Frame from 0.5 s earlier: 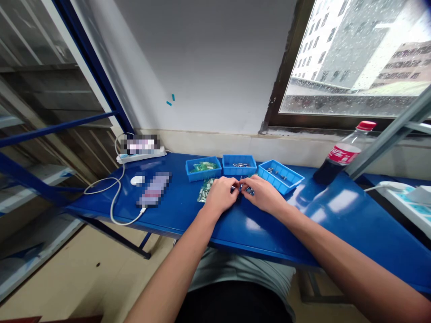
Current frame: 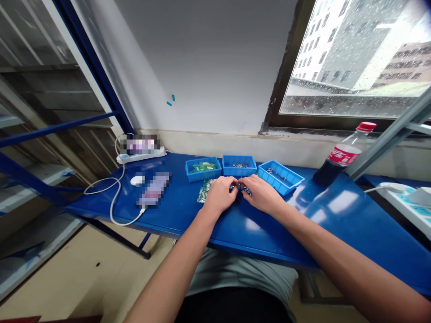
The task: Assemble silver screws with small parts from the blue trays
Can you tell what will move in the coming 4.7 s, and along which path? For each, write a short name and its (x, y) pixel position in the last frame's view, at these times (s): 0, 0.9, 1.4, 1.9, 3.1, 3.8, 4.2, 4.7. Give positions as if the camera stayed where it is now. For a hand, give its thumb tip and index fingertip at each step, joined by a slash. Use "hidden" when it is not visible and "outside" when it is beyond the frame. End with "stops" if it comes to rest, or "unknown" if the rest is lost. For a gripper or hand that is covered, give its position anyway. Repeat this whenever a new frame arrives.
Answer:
silver screw: hidden (237, 181) (241, 180) (241, 183) (242, 179) (242, 181) (240, 182) (246, 172)
left hand: (235, 187)/(239, 187) (233, 184)/(238, 182) (239, 180)/(244, 179) (241, 183)/(244, 171) (239, 180)/(239, 168) (242, 182)/(240, 182) (241, 180)/(242, 179) (239, 191)/(241, 184)
right hand: (246, 191)/(238, 186) (243, 185)/(238, 184) (244, 185)/(240, 181) (244, 188)/(245, 179) (245, 179)/(244, 185) (242, 186)/(239, 188) (241, 185)/(235, 186) (246, 168)/(245, 178)

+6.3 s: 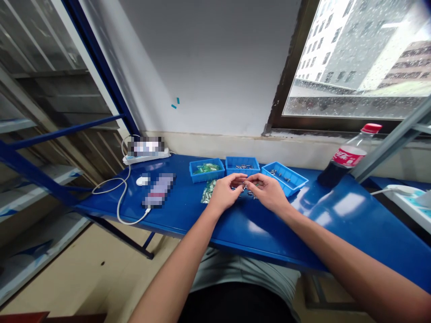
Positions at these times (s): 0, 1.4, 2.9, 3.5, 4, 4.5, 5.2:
silver screw: (245, 181) (244, 181) (247, 179) (243, 177) (243, 178) (251, 160) (234, 187)
left hand: (244, 187)/(247, 177) (242, 184)/(249, 183) (244, 182)/(254, 159) (239, 178)/(241, 153) (241, 177)/(241, 161) (240, 181)/(244, 180) (230, 172)/(236, 162)
right hand: (246, 183)/(246, 183) (247, 182)/(247, 182) (251, 178)/(251, 180) (245, 180)/(245, 182) (243, 179)/(242, 182) (251, 164)/(248, 169) (239, 190)/(235, 192)

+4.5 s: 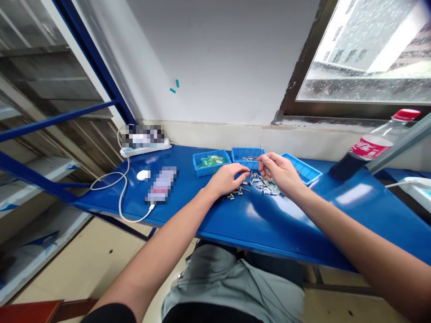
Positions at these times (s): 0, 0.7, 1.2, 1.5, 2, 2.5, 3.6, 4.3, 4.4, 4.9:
silver screw: (261, 153) (241, 181) (247, 182) (250, 171) (249, 169) (249, 172) (250, 172) (277, 161) (284, 160) hidden
left hand: (249, 175)/(252, 174) (237, 165)/(243, 154) (241, 169)/(247, 162) (248, 175)/(249, 177) (248, 173)/(251, 170) (246, 176)/(251, 164) (247, 175)/(249, 163) (246, 175)/(254, 168) (243, 169)/(250, 165) (237, 160)/(241, 155)
right hand: (262, 157)/(258, 162) (247, 185)/(242, 186) (253, 185)/(247, 187) (255, 174)/(251, 171) (253, 173)/(252, 170) (252, 175)/(252, 171) (251, 174)/(253, 173) (281, 162)/(275, 160) (288, 159)/(283, 159) (232, 214)/(223, 206)

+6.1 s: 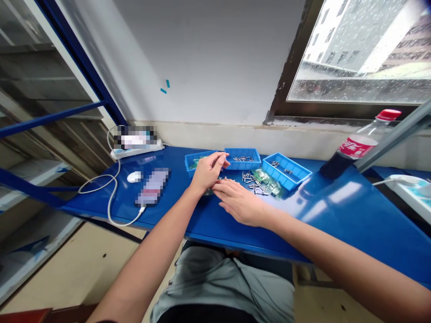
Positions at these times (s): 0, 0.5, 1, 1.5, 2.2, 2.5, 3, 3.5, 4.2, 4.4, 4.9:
small green plastic parts packet: hidden (237, 166) (246, 169) (238, 168) (234, 168) (236, 168) (236, 168) (241, 168) (243, 169) (243, 167) (239, 163)
left hand: (225, 157)/(230, 157) (241, 174)/(240, 172) (243, 179)/(244, 163) (240, 172)/(241, 168) (240, 174)/(240, 170) (240, 173)/(238, 170) (242, 176)/(242, 168) (240, 174)/(238, 166) (236, 171)/(239, 170) (243, 178)/(244, 170) (235, 167)/(237, 162)
right hand: (222, 206)/(209, 194) (247, 171)/(246, 170) (246, 171)/(250, 164) (244, 173)/(244, 169) (240, 177)/(241, 171) (243, 173)/(245, 165) (241, 176)/(241, 168) (242, 175)/(243, 170) (252, 169)/(248, 170) (250, 170)/(244, 170) (250, 168)/(246, 168)

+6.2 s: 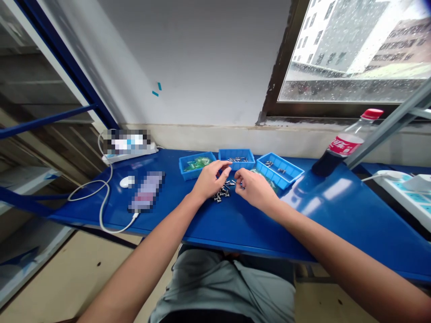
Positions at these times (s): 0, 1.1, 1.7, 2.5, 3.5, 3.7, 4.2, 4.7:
silver screw: (236, 182) (233, 177) (234, 171) (235, 174) (243, 160) (243, 162) (233, 177) (235, 176)
left hand: (230, 170)/(234, 165) (233, 180)/(235, 157) (234, 173)/(234, 172) (235, 173)/(238, 172) (234, 185)/(240, 178) (234, 188)/(240, 182) (230, 178)/(233, 179) (230, 179)/(235, 176)
right hand: (241, 183)/(235, 181) (236, 176)/(235, 177) (235, 175)/(233, 175) (234, 176)/(230, 178) (243, 164)/(240, 168) (244, 163)/(242, 171) (238, 181)/(231, 183) (242, 178)/(234, 176)

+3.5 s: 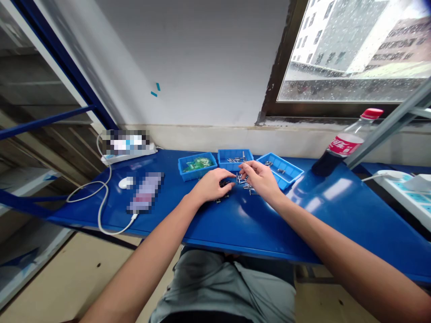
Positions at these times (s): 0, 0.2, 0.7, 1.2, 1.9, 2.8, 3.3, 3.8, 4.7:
silver screw: (242, 161) (243, 162) (232, 178) (234, 176) (236, 174) (234, 175) (235, 174) (232, 176) (234, 178)
left hand: (234, 185)/(239, 179) (234, 188)/(240, 183) (229, 179)/(233, 179) (230, 179)/(234, 177) (231, 177)/(233, 169) (230, 178)/(234, 173) (234, 176)/(236, 171) (230, 179)/(234, 160) (232, 184)/(242, 163)
right hand: (243, 164)/(239, 168) (243, 163)/(241, 171) (238, 182)/(231, 184) (241, 178)/(233, 176) (241, 179)/(236, 173) (239, 179)/(236, 176) (238, 177)/(237, 175) (235, 179)/(234, 175) (239, 181)/(238, 182)

